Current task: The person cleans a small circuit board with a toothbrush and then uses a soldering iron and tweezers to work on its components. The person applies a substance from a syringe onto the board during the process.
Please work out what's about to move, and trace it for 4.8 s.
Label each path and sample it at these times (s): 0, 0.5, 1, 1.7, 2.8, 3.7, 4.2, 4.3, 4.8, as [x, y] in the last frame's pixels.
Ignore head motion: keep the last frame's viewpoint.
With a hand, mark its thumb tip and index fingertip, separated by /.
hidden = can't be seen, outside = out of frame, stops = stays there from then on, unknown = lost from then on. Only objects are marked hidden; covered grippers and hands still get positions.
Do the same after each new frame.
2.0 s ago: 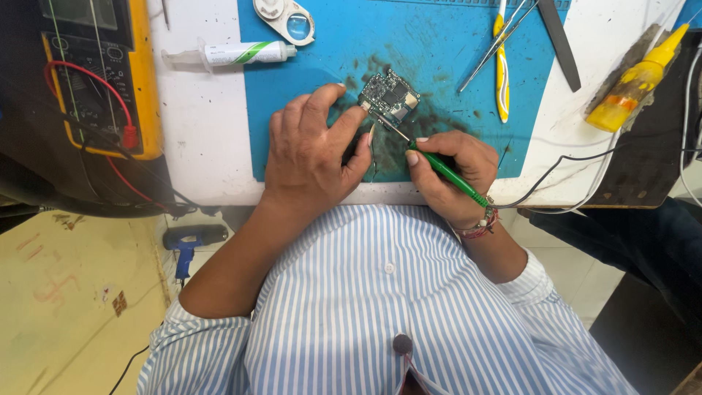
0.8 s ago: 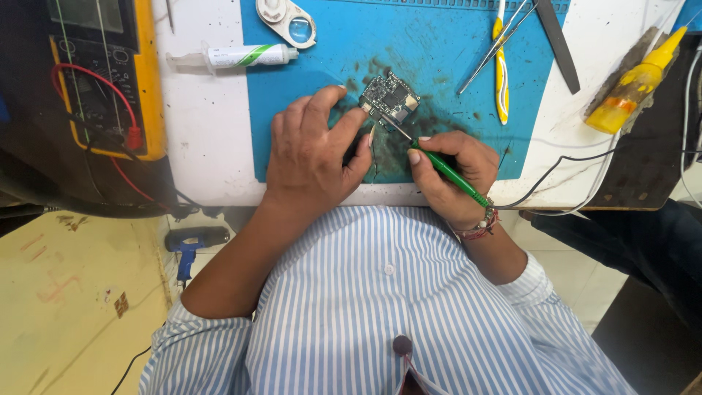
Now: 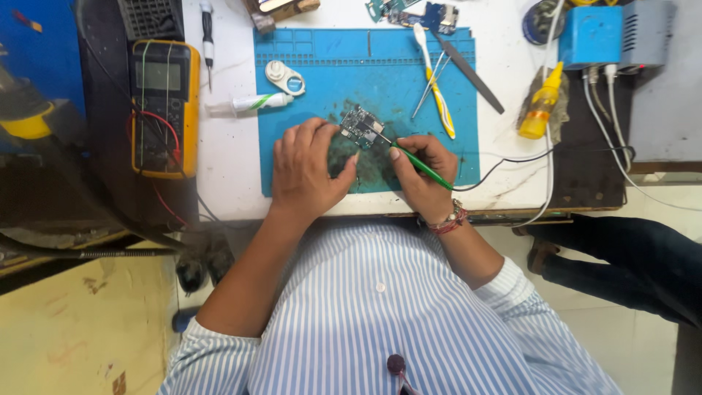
left hand: [353, 161]/[336, 128] [366, 157]/[351, 118] [373, 162]/[348, 118] [365, 157]/[344, 109] [370, 163]/[348, 118] stops

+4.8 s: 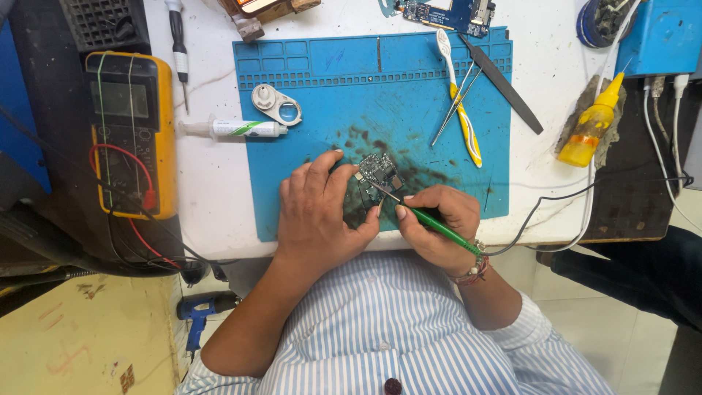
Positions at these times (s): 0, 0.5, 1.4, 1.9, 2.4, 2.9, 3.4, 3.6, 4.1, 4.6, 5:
left hand: [373, 211]/[352, 167] [373, 212]/[352, 167] [375, 209]/[354, 164] [317, 87]/[294, 18] [309, 61]/outside [314, 107]/[286, 51] [304, 65]/[274, 2] [304, 66]/[284, 2] [343, 175]/[332, 126] [376, 214]/[358, 155] [374, 213]/[359, 155]

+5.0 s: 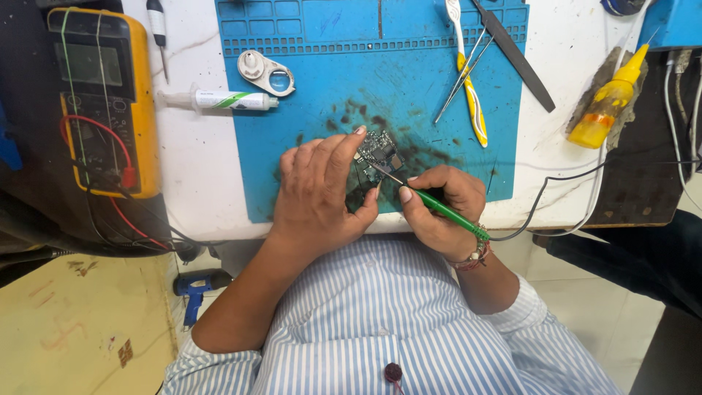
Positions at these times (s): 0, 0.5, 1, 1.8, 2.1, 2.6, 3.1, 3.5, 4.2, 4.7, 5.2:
small dark green circuit board: [377, 155] [378, 155] [377, 154] [377, 153] [376, 146] [377, 143] [376, 136] stops
green-handled soldering iron: [430, 201] [429, 203] [429, 201] [432, 198] [432, 196] [431, 196] [431, 196] [430, 196] [429, 196] [429, 194] [444, 196]
left hand: [373, 192]/[358, 128] [374, 192]/[359, 129] [374, 192]/[361, 130] [373, 189]/[358, 129] [373, 186]/[349, 127] [357, 178]/[351, 148] stops
right hand: [407, 187]/[415, 185] [404, 189]/[413, 185] [405, 188]/[412, 184] [408, 185]/[415, 181] [410, 184]/[418, 179] [407, 184]/[414, 180] [407, 183]/[415, 179] [406, 183]/[413, 179] [407, 184]/[413, 179] [407, 183]/[413, 178] [423, 181]/[434, 173]

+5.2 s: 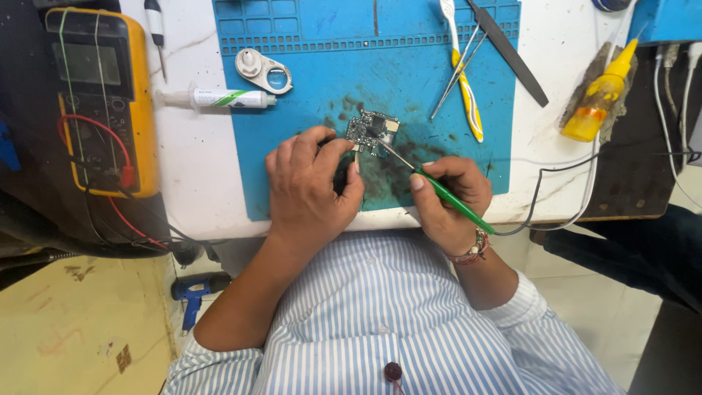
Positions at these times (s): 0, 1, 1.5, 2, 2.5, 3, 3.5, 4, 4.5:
small dark green circuit board: [373, 132] [373, 131] [372, 137] [357, 149] [360, 148] [355, 148] [357, 148] [351, 140] [352, 140]
yellow and white toothbrush: [460, 68] [460, 68] [460, 68] [595, 9] [429, 146] [425, 154] [431, 150] [427, 133] [427, 134]
left hand: [354, 168]/[348, 144] [360, 170]/[353, 128] [371, 166]/[359, 119] [372, 174]/[337, 126] [368, 174]/[343, 114] [368, 175]/[340, 110] [369, 175]/[341, 111] [366, 166]/[340, 113] [364, 167]/[338, 116]

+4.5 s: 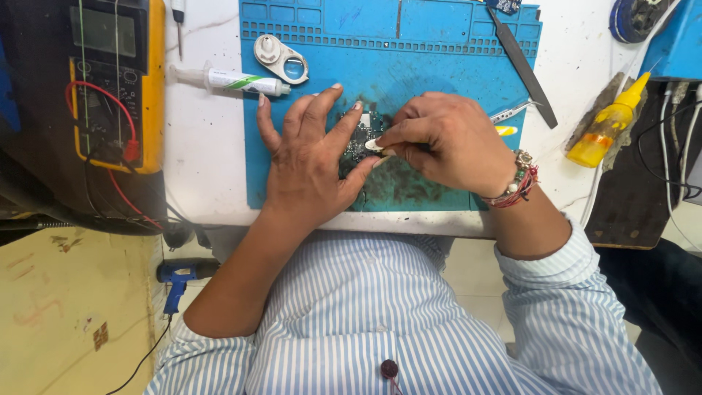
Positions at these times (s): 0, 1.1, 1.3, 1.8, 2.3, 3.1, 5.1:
right hand: [401, 151]/[387, 142] [404, 149]/[383, 144] [400, 151]/[379, 145] [398, 151]/[379, 143] [399, 149]/[381, 140] [397, 154]/[377, 148] [392, 159]/[377, 152]

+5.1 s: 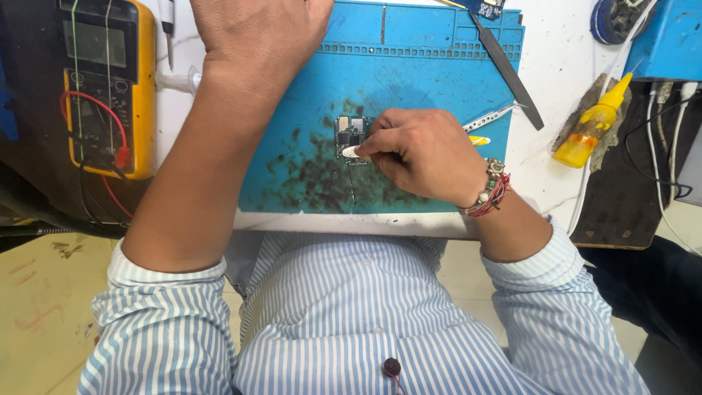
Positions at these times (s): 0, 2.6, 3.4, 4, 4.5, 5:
yellow and white toothbrush: [417, 146] [417, 156] [416, 159] [410, 162] stops
right hand: [379, 159]/[363, 153] [374, 163]/[369, 157] [374, 168]/[365, 161] stops

